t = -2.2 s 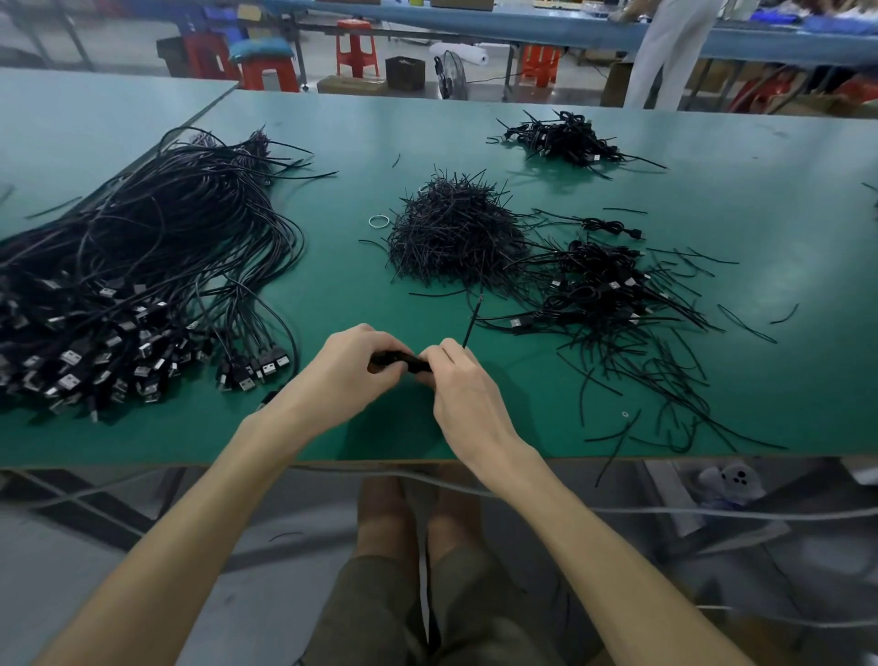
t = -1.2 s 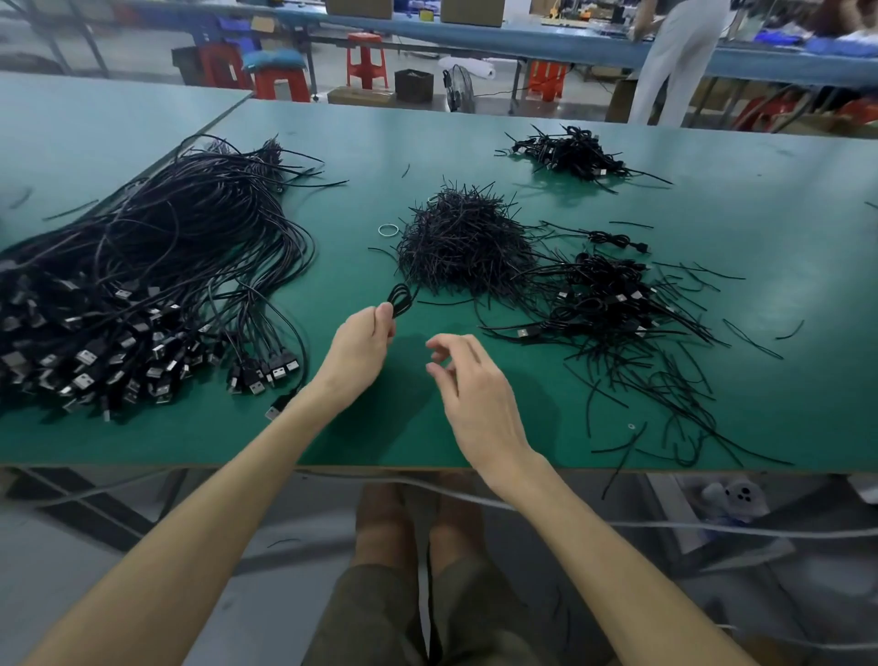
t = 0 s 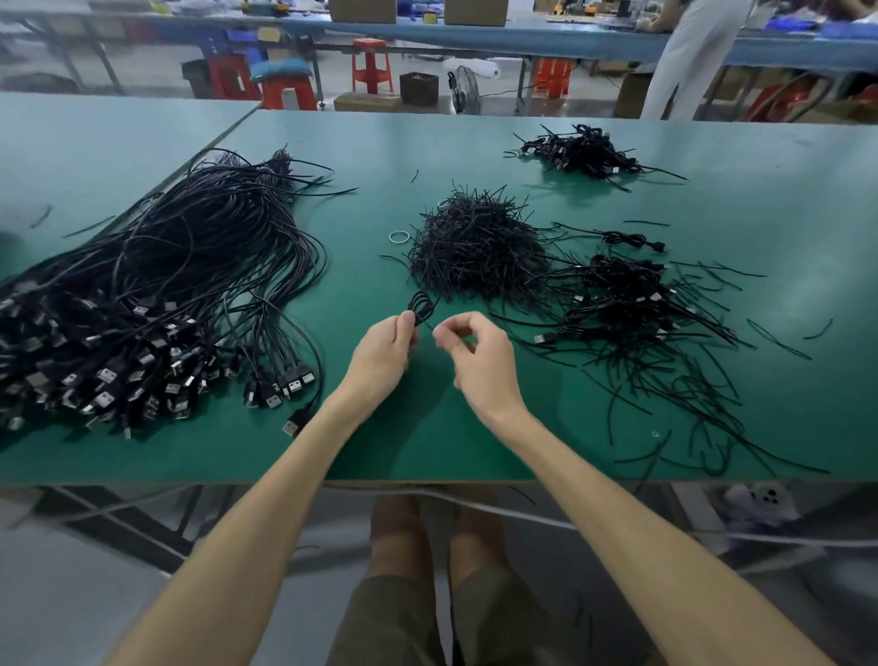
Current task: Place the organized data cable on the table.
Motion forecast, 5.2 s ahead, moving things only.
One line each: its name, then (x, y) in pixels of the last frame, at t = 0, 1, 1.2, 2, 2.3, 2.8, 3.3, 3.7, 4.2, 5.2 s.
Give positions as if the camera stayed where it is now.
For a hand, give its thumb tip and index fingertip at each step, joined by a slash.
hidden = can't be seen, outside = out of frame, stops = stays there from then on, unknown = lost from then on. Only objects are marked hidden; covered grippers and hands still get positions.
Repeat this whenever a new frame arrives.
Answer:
black USB data cable: (418, 309) (435, 320) (434, 322) (426, 328) (427, 328) (427, 327) (434, 326) (429, 329) (426, 347) (437, 328)
black twist tie: (434, 330) (420, 313) (419, 316) hidden hidden hidden hidden (435, 336) (431, 346) hidden
left hand: (407, 313)/(408, 347) (422, 311)/(430, 356) (417, 311)/(431, 360) (407, 317)/(406, 354) (407, 317)/(400, 356) (407, 317)/(402, 358) (414, 311)/(400, 365) (410, 322)/(424, 335) (409, 353)/(418, 283) (440, 329)/(431, 307)
right hand: (441, 329)/(442, 334) (426, 330)/(449, 327) (425, 335)/(444, 326) (418, 353)/(414, 331) (420, 349)/(419, 341) (423, 348)/(421, 350) (434, 346)/(435, 356) (442, 345)/(441, 348) (429, 351)/(435, 356) (436, 351)/(437, 352)

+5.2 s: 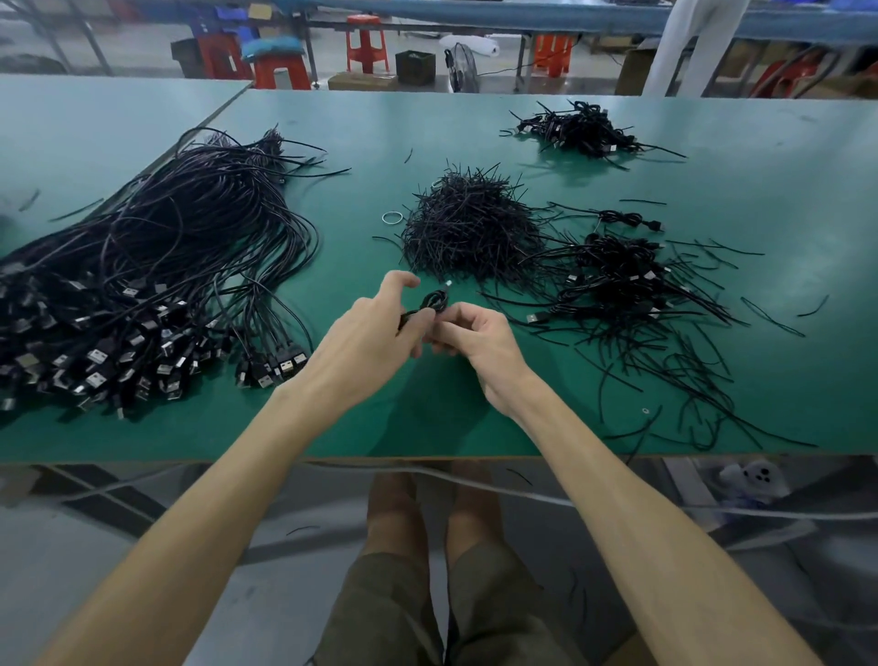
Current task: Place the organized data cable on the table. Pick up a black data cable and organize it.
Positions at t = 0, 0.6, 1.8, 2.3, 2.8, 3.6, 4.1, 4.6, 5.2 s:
black USB data cable: (428, 306) (429, 318) (440, 312) (441, 319) (447, 299) (433, 298) (434, 305) (614, 257) (607, 260)
left hand: (431, 307)/(422, 285) (428, 318)/(431, 313) (426, 304)/(411, 315) (413, 297)/(436, 295) (440, 295)/(422, 303) (428, 308)/(415, 306) (420, 318)/(410, 333) (303, 324)/(267, 317) (332, 321)/(314, 339)
right hand: (429, 330)/(429, 330) (427, 332)/(429, 332) (423, 331)/(423, 331) (432, 325)/(435, 331) (435, 321)/(435, 321) (434, 318)/(432, 317) (434, 306)/(430, 314) (597, 263)/(596, 272) (588, 283)/(594, 273)

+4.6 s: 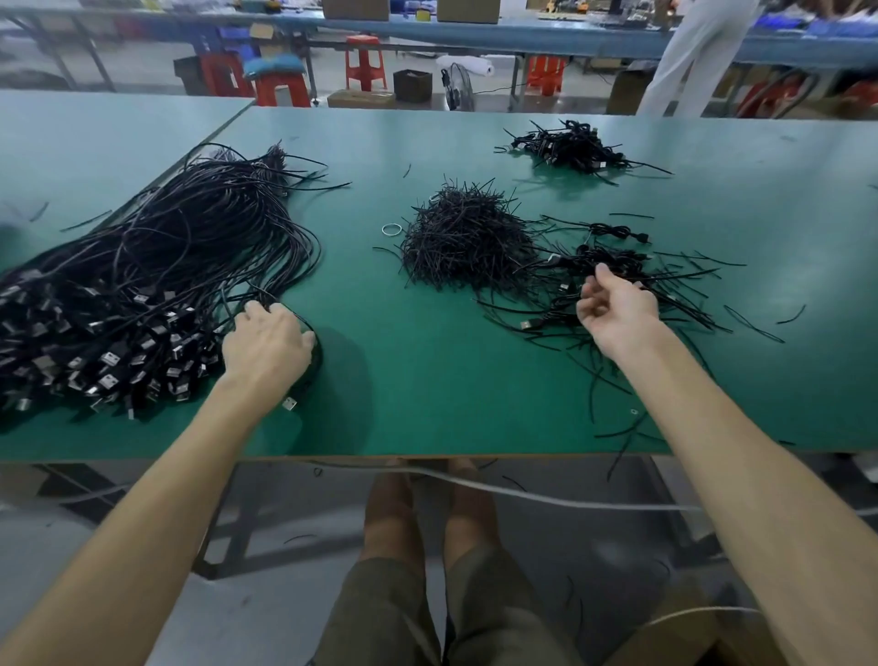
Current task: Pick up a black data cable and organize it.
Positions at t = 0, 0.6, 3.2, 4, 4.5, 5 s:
black USB data cable: hidden hidden (476, 338) (455, 351) (452, 358) (425, 329)
left hand: (307, 331)/(272, 324) (335, 327)/(317, 344) (512, 347)/(533, 382) (475, 277)/(498, 339) (427, 385)/(416, 411) (430, 332)/(465, 337)
right hand: (588, 273)/(587, 281) (579, 292)/(585, 282) (447, 398)/(434, 405) (413, 418)/(414, 450) (488, 367)/(528, 383) (450, 337)/(455, 379)

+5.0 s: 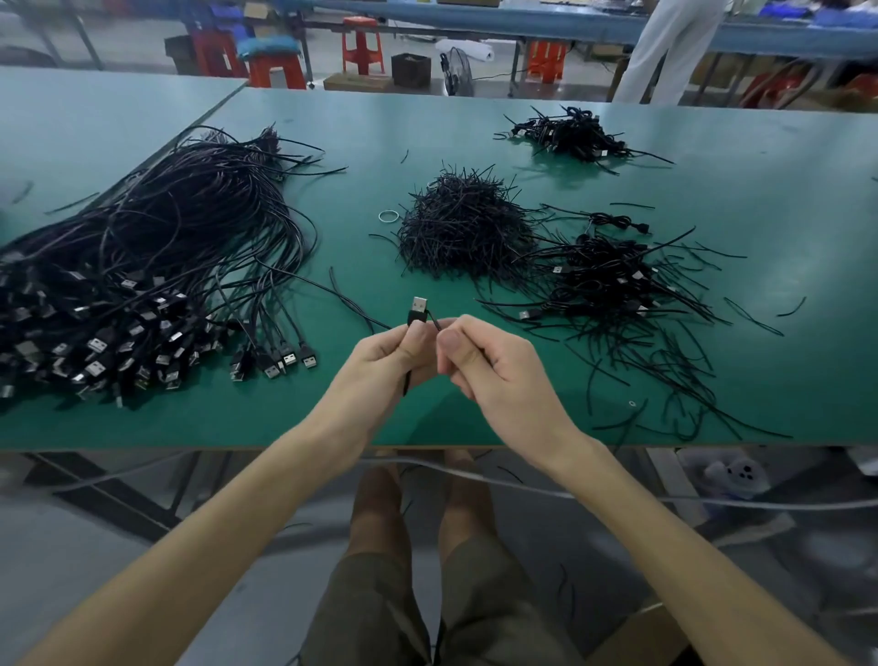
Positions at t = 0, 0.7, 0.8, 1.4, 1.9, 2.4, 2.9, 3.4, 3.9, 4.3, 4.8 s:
black USB data cable: (420, 321) (395, 331) (436, 359) (390, 335) (408, 360) (398, 335) (394, 335) (423, 342) (418, 362) (443, 318) (408, 280)
left hand: (425, 325)/(461, 330) (386, 292)/(377, 337) (430, 375)/(405, 416) (378, 305)/(426, 300) (415, 364)/(407, 410) (392, 315)/(436, 317) (369, 303)/(386, 326) (419, 344)/(432, 362) (424, 359)/(411, 354) (417, 318)/(405, 333) (393, 281)/(402, 315)
right hand: (446, 330)/(450, 373) (432, 371)/(475, 397) (431, 361)/(483, 378) (404, 360)/(425, 410) (439, 341)/(485, 369) (393, 352)/(419, 393) (404, 371)/(404, 336) (419, 370)/(410, 335) (446, 363)/(431, 361) (444, 327)/(441, 293) (471, 257)/(477, 274)

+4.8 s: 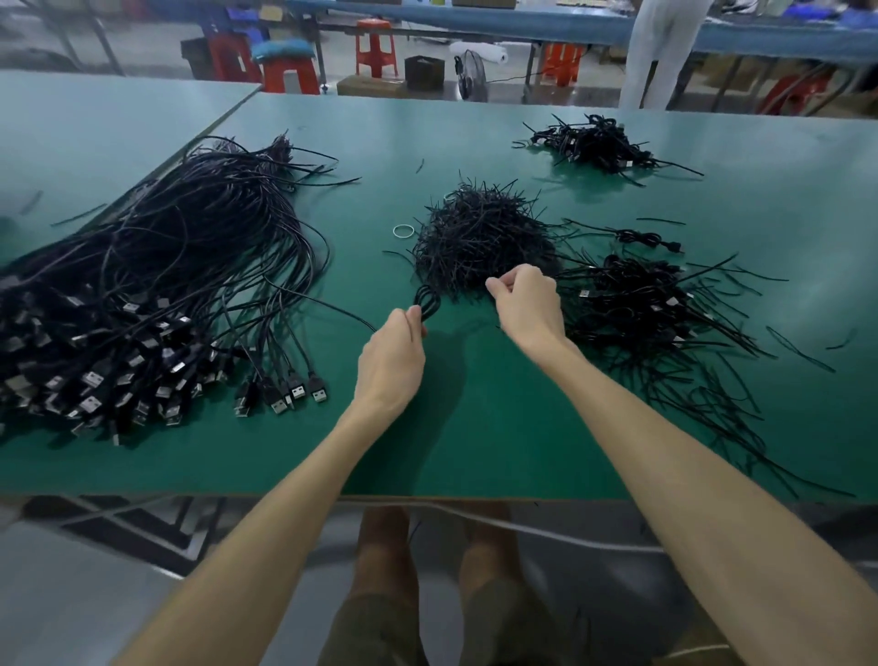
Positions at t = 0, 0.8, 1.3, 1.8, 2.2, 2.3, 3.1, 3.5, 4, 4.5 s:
black USB data cable: (425, 303) (431, 307) (434, 322) (442, 329) (442, 332) (442, 333) (448, 358) (445, 354) (445, 347) (440, 342)
black twist tie: hidden (486, 286) (444, 349) (439, 356) (435, 354) (433, 355) hidden hidden hidden hidden
left hand: (409, 305)/(418, 340) (413, 308)/(417, 341) (419, 317)/(421, 354) (425, 321)/(422, 361) (426, 321)/(421, 361) (426, 323)/(420, 361) (434, 342)/(449, 364) (428, 338)/(448, 366) (422, 333)/(413, 368) (417, 331)/(413, 365)
right hand: (493, 279)/(498, 296) (490, 299)/(488, 319) (452, 349)/(451, 368) (445, 355)/(443, 371) (440, 360)/(443, 380) (439, 362)/(444, 381) (417, 376)/(427, 333) (420, 371)/(430, 349) (433, 364)/(442, 368) (439, 365)/(437, 363)

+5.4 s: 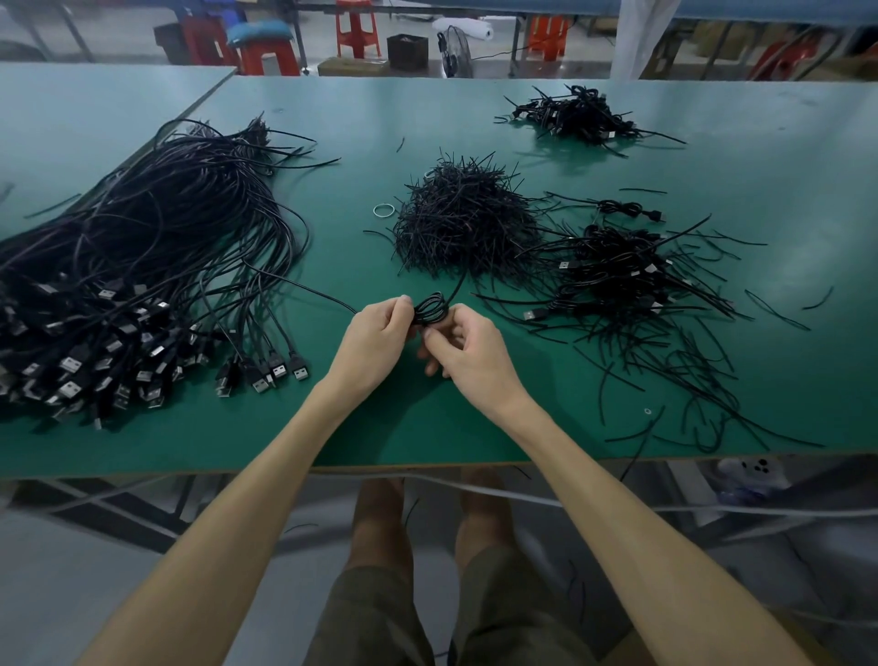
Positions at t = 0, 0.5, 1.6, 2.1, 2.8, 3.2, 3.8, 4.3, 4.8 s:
black USB data cable: (428, 310) (436, 305) (434, 314) (423, 329) (426, 314) (421, 331) (424, 331) (441, 314) (419, 339)
left hand: (405, 298)/(394, 337) (418, 296)/(423, 297) (430, 319)/(399, 326) (392, 317)/(432, 300) (427, 313)/(403, 303) (413, 344)/(429, 314) (431, 343)/(425, 318) (436, 315)/(430, 277) (385, 338)/(456, 317)

